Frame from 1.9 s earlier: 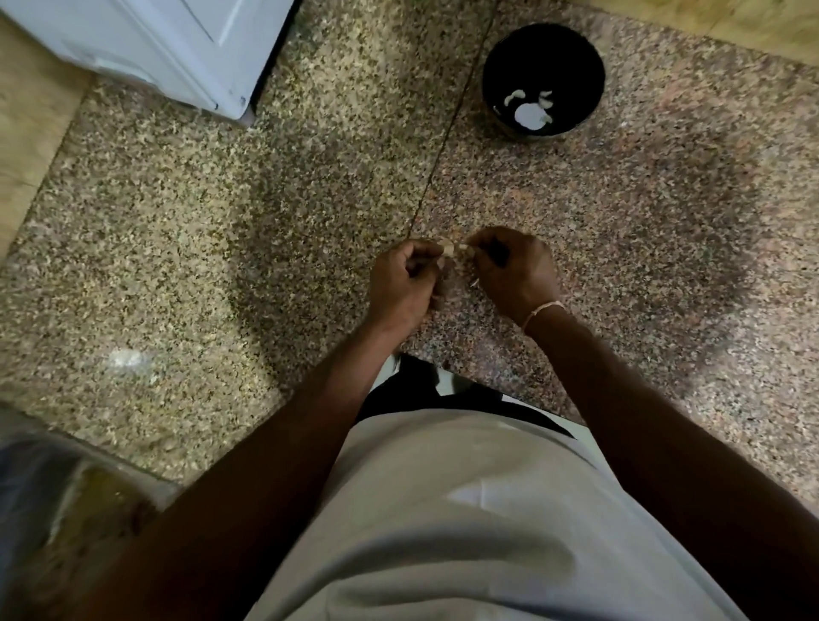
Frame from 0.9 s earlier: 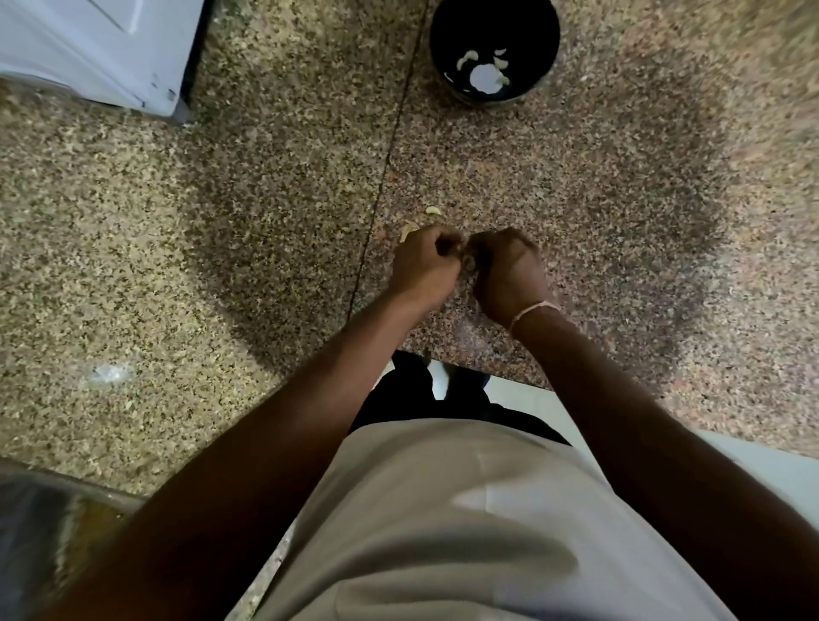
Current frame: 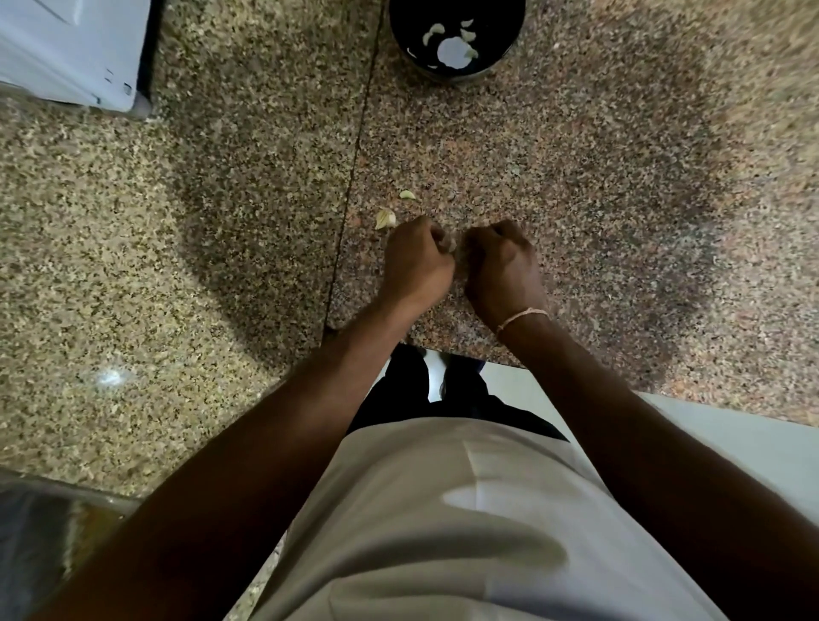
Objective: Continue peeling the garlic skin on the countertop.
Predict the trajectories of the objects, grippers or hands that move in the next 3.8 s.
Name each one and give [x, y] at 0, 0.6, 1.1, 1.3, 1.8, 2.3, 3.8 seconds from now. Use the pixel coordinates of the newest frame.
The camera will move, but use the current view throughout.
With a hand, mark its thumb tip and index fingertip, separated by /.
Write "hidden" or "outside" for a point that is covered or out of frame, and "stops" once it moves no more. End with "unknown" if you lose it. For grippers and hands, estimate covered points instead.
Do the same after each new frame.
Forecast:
papery garlic skin: [458, 241] [450, 240] [463, 247] [468, 250] [481, 258] [503, 249] [496, 251]
left hand: [438, 253]/[441, 238] [421, 256]/[433, 233] [406, 259]/[413, 244] [407, 260]/[415, 246] [418, 266]/[423, 256] [451, 266]/[453, 260] [437, 255]/[437, 256]
right hand: [482, 254]/[472, 249] [462, 242]/[456, 226] [443, 256]/[442, 254] [444, 256]/[445, 256] [488, 264]/[484, 254] [503, 258]/[508, 252] [498, 258]/[500, 253]

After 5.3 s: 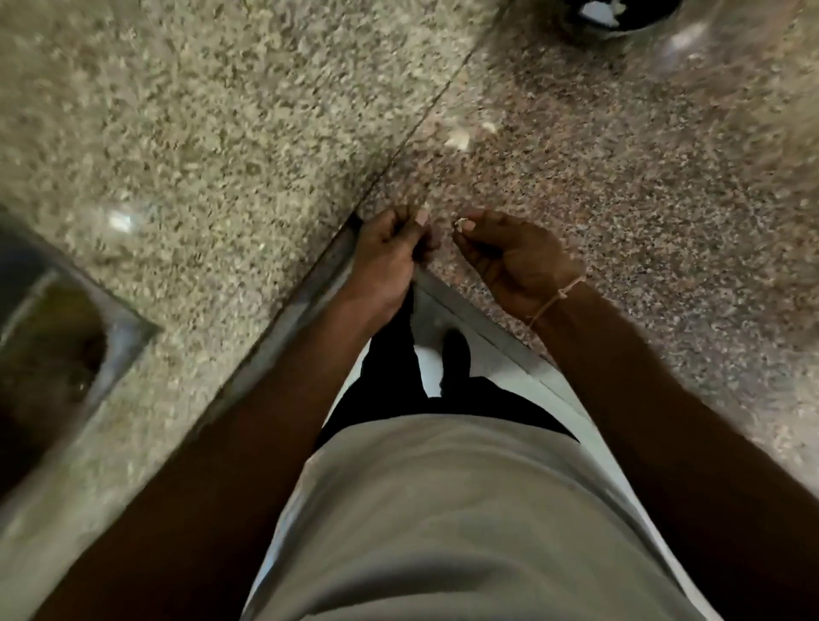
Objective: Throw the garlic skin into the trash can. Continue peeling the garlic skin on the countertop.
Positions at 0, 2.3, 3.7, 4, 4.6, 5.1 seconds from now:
papery garlic skin: [458, 224] [256, 503] hidden hidden hidden hidden
left hand: [417, 226]/[427, 241] [262, 507]/[257, 510] [260, 512]/[253, 506] [227, 539]/[230, 543] outside [237, 545]/[186, 513]
right hand: [458, 237]/[455, 228] [250, 495]/[246, 500] [254, 508]/[249, 514] [230, 526]/[230, 524] [181, 613]/[144, 610] [255, 530]/[220, 495]

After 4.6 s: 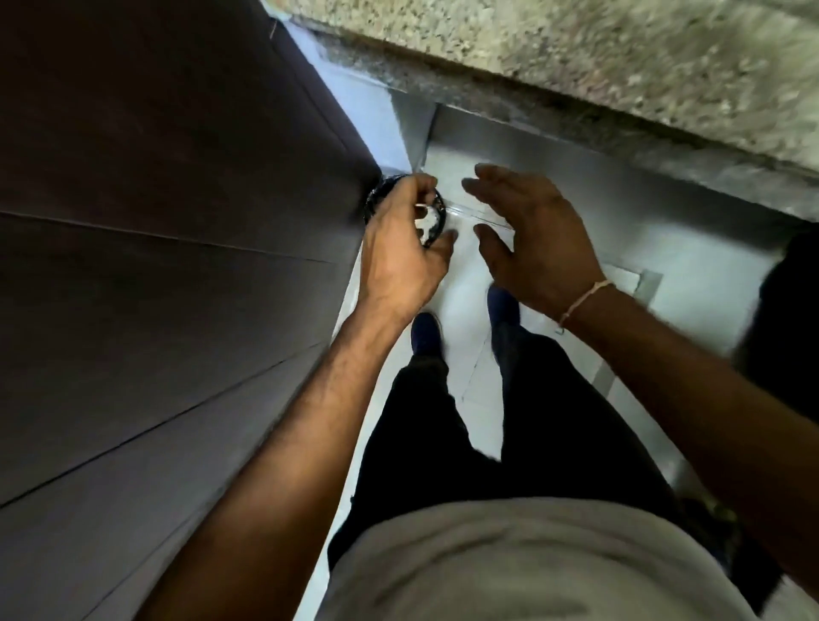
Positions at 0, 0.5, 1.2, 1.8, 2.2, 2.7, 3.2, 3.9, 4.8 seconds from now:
left hand: [458, 236]/[441, 186] outside outside outside outside outside outside outside unknown
right hand: [492, 227]/[482, 179] outside outside outside outside outside outside outside unknown

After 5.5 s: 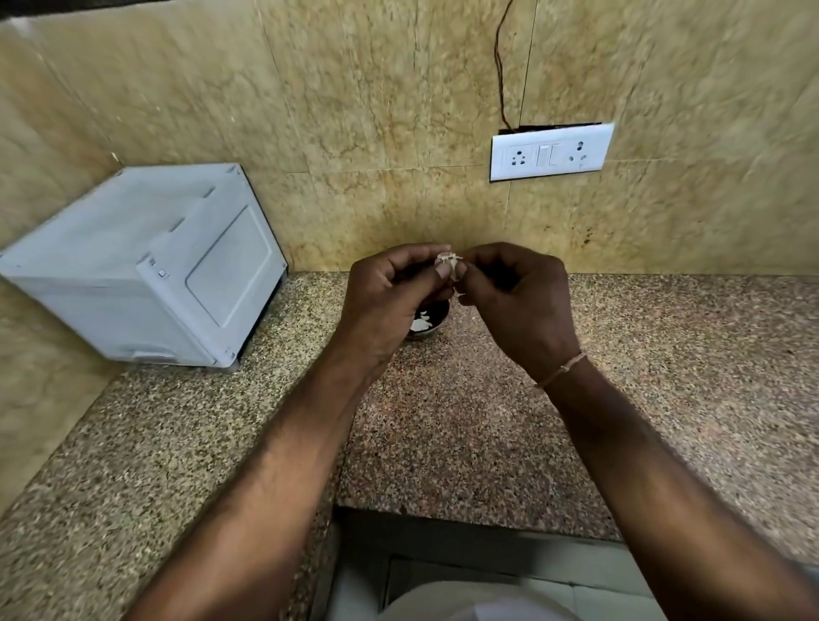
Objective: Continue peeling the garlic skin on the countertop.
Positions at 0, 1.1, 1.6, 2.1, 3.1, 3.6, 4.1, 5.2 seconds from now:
unpeeled garlic chunk: [447, 264] [462, 266] [471, 271] [465, 275] [459, 286] [455, 293] [444, 317] [384, 414]
left hand: [443, 270]/[445, 251] [454, 275]/[451, 268] [462, 280]/[463, 269] [462, 288]/[454, 271] [459, 296]/[450, 277] [454, 300]/[445, 282] [436, 324]/[432, 312] [368, 417]/[368, 404]
right hand: [461, 265]/[459, 263] [472, 274]/[476, 258] [467, 279]/[466, 264] [473, 283]/[469, 279] [466, 297]/[467, 277] [463, 300]/[464, 280] [450, 325]/[453, 306] [393, 411]/[394, 405]

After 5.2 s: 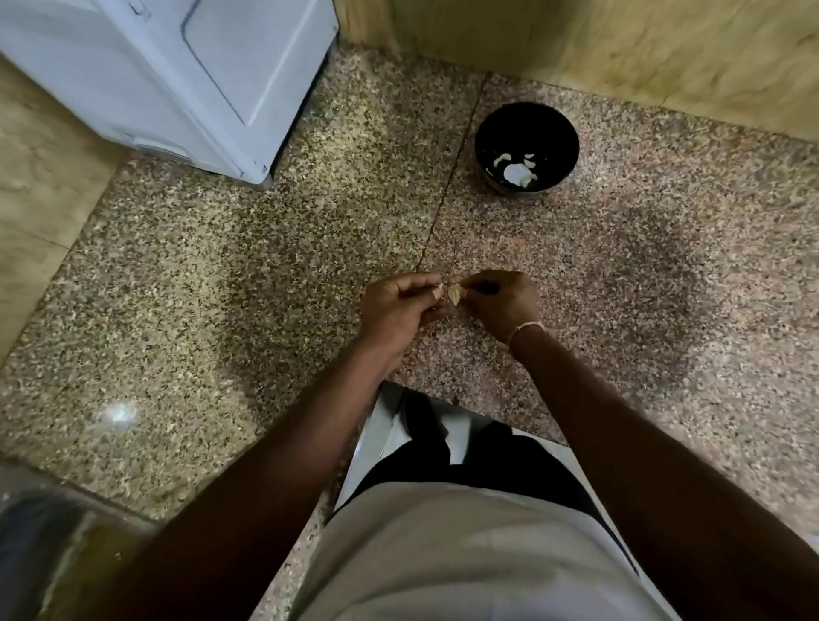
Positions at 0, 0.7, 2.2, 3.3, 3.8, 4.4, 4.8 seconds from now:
small unpeeled garlic clove: [438, 291] hidden [502, 317] [506, 309] stops
left hand: [438, 300]/[440, 283] [506, 319]/[510, 319] [494, 321]/[491, 324] [495, 314]/[499, 315] [500, 310]/[505, 312] stops
right hand: [466, 294]/[467, 285] [526, 319]/[514, 304] [518, 316]/[514, 313] [521, 311]/[516, 304] [522, 309]/[515, 296] [519, 309]/[516, 306] [519, 315]/[516, 306]

